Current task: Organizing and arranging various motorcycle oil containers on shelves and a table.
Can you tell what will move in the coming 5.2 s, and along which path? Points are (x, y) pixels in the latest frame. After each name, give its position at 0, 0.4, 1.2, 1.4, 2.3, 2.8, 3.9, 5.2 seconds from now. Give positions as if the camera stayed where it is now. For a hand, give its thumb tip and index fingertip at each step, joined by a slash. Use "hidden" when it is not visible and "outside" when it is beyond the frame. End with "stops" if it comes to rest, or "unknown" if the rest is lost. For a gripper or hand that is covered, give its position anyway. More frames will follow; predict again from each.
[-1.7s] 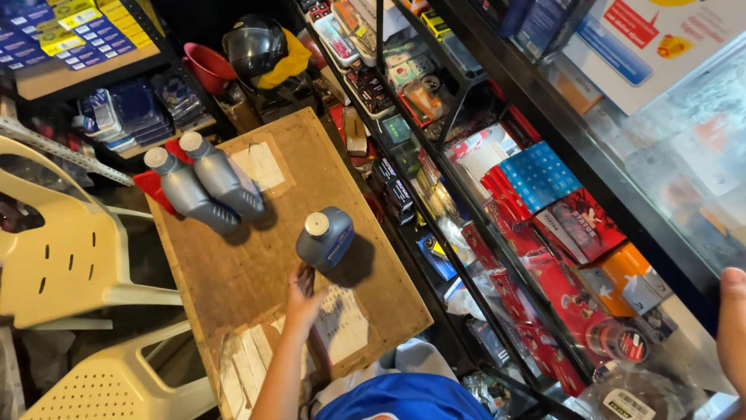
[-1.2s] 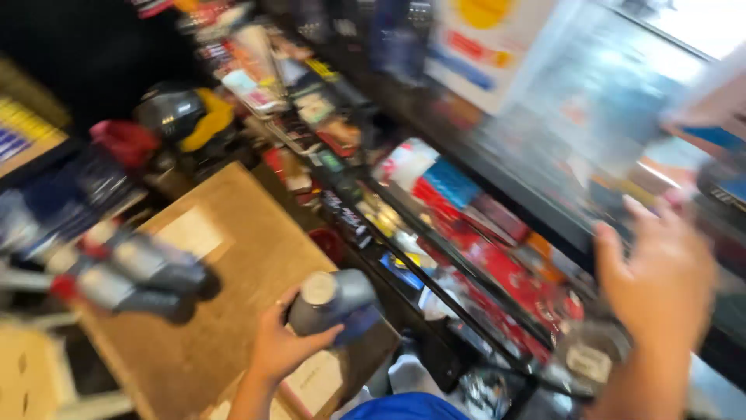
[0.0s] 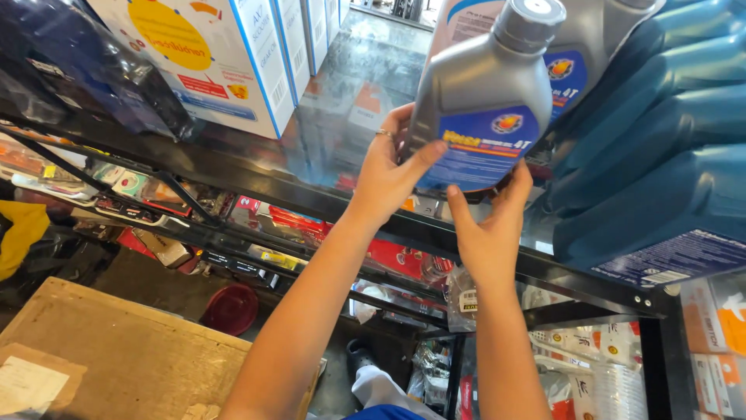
grey Volga motor oil bottle: (484, 105) (479, 107) (527, 115) (528, 114) (586, 352) outside outside outside
left hand: (441, 146)/(425, 107) (439, 149)/(423, 103) (469, 193)/(446, 114) (473, 189)/(447, 129) (446, 156)/(463, 148) (479, 166)/(490, 164) (438, 155)/(438, 155) (363, 149)/(366, 152)
right hand: (451, 190)/(510, 152) (461, 188)/(504, 156) (470, 189)/(575, 167) (480, 186)/(570, 172) (513, 259)/(682, 272) outside outside outside

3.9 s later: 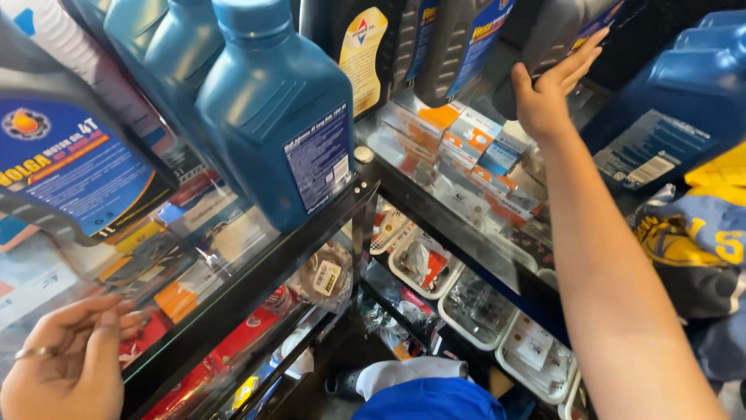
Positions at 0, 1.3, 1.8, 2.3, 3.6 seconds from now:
grey Volga motor oil bottle: (559, 35) outside hidden hidden hidden
left hand: (105, 313)/(107, 309) (71, 362)/(82, 355) (98, 340)/(103, 330) (115, 325)/(120, 310) (70, 341)/(84, 326)
right hand: (518, 80)/(598, 40) (508, 16)/outside (525, 17)/outside unknown

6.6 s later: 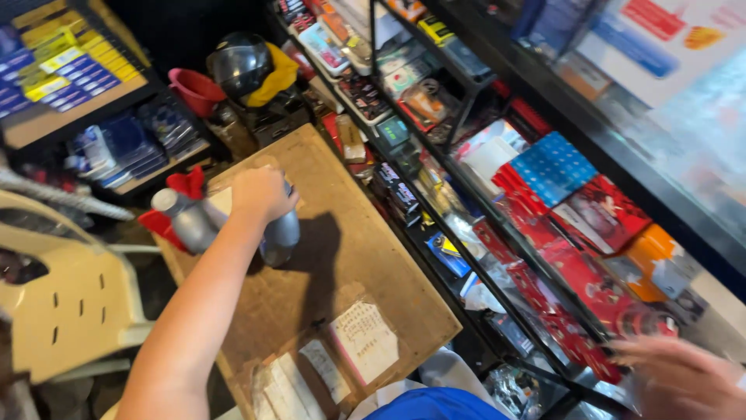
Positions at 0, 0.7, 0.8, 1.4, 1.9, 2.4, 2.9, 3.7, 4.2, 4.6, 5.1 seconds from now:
grey Volga motor oil bottle: (275, 222) (347, 303) (376, 319) outside outside outside outside outside outside outside outside
left hand: (294, 192)/(276, 187) (314, 262)/(339, 242) (362, 287)/(375, 264) outside outside outside outside outside outside outside outside

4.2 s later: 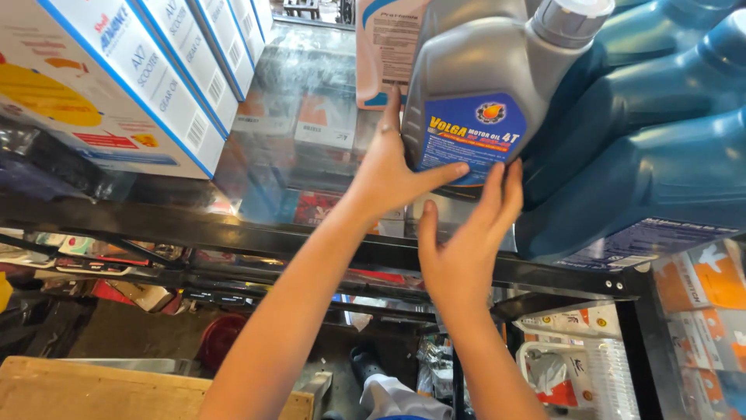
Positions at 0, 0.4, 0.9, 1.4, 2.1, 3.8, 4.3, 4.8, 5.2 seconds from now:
grey Volga motor oil bottle: (480, 99) (488, 104) (496, 100) (497, 99) (496, 103) (526, 74) stops
grey Volga motor oil bottle: hidden hidden hidden hidden hidden outside outside (382, 338) (511, 222)
left hand: (462, 169)/(395, 87) (454, 165)/(401, 101) (454, 166)/(403, 105) (451, 173)/(403, 108) (427, 195)/(403, 106) outside unknown
right hand: (433, 207)/(506, 167) (426, 208)/(506, 165) (413, 206)/(487, 154) (410, 204)/(487, 154) (416, 198)/(494, 153) (426, 219)/(489, 187) outside/(206, 381) (347, 372)/(369, 331) (458, 278)/(504, 222)

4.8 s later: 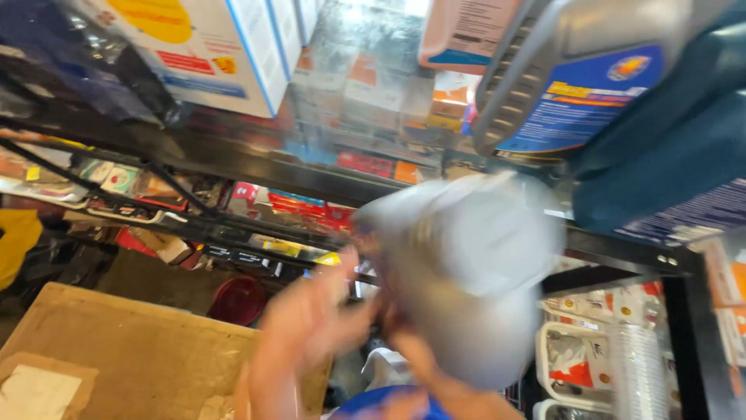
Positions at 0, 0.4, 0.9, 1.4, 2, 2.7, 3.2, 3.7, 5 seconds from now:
grey Volga motor oil bottle: (577, 76) (577, 76) (577, 76) (577, 76) (577, 76) (577, 76) (577, 76) (606, 45) (593, 38)
grey Volga motor oil bottle: (460, 280) (614, 161) (607, 113) (535, 118) (552, 168) (617, 126) (613, 127) (606, 133) (614, 130)
left hand: outside/(334, 348) (518, 242)/(511, 119) (562, 199)/(514, 109) (493, 199)/(462, 110) (493, 253)/(499, 153) (541, 204)/(488, 80) (557, 44)/outside (529, 129)/outside (538, 97)/(539, 35)
right hand: (407, 319)/(436, 279) (536, 231)/(591, 178) (520, 240)/(588, 198) (515, 246)/(596, 202) (464, 254)/(573, 208) (484, 207)/(584, 175) (478, 209)/(586, 178) (476, 210)/(583, 181) (483, 207)/(594, 177)

